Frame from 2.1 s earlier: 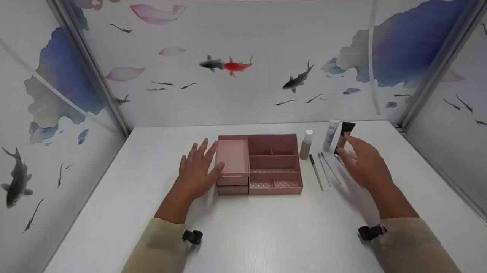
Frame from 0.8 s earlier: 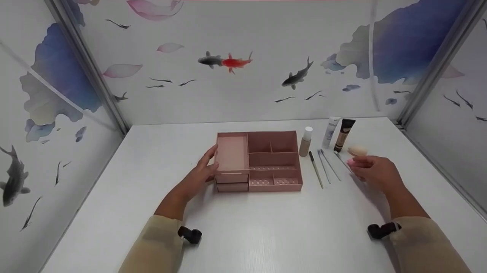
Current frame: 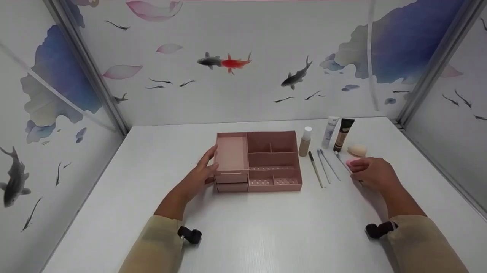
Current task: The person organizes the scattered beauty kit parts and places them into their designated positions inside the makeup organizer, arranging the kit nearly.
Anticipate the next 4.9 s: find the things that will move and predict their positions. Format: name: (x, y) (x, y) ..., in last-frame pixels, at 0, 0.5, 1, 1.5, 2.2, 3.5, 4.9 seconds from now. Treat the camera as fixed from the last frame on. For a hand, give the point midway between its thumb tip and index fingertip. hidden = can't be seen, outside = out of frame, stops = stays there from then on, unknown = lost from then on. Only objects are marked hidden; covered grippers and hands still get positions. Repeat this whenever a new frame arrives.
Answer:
white makeup brush with rounded head: (347, 167) (346, 166) (346, 155) (333, 153) (302, 152) (243, 149) (223, 154)
right hand: (351, 171) (352, 167) (350, 158) (335, 153) (304, 152) (247, 146) (234, 142)

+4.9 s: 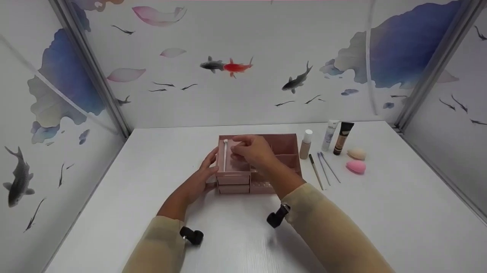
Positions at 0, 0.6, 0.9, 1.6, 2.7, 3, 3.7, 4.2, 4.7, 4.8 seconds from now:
right hand: (236, 145) (259, 144) (282, 142) (321, 144) (334, 158) (333, 164) stops

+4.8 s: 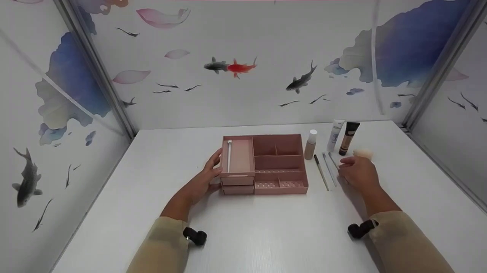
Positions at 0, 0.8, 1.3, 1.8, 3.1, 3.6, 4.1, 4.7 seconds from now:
slim white makeup brush: (338, 168) (331, 151) (323, 148) (312, 151) (251, 149) (244, 150) (241, 150) (231, 157)
right hand: (341, 167) (334, 150) (326, 147) (313, 151) (255, 144) (248, 144) stops

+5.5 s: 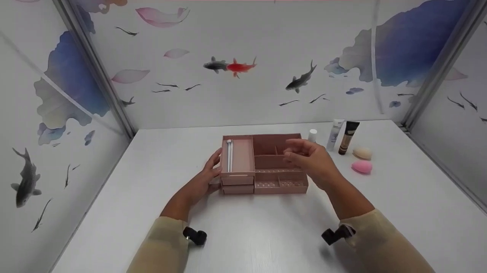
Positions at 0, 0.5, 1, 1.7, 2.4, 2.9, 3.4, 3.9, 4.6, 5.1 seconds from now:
slim white makeup brush: (329, 170) (329, 170) (329, 169) (330, 169) (329, 168) (329, 168) (330, 169) (331, 167) (332, 158) (325, 150)
right hand: (289, 150) (317, 149) (325, 151) (332, 161) (332, 169) (330, 171) (334, 168) (335, 166) (333, 158) (326, 150)

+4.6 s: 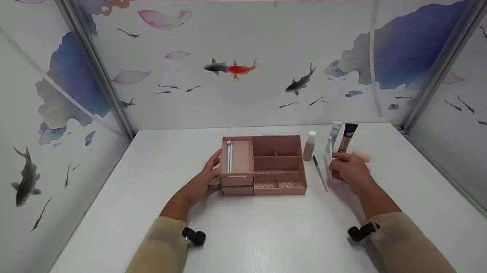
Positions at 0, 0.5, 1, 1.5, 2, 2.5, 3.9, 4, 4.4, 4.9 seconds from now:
slim white makeup brush: (331, 159) (324, 151) (300, 148) (267, 151) (248, 148) (243, 148) (233, 156) stops
right hand: (332, 160) (325, 152) (301, 150) (270, 151) (252, 150) (247, 149) (276, 144) (280, 144) (308, 147) (323, 153)

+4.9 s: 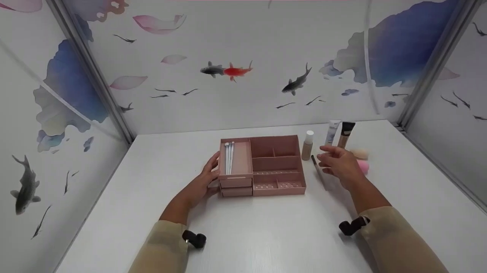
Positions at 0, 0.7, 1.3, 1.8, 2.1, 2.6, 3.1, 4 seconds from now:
beige makeup brush with dark tip: (318, 172) (318, 172) (318, 172) (320, 172) (320, 173) (321, 169) (319, 165) (316, 154)
right hand: (321, 152) (322, 160) (320, 167) (319, 170) (321, 170) (324, 166) (321, 161) (318, 151)

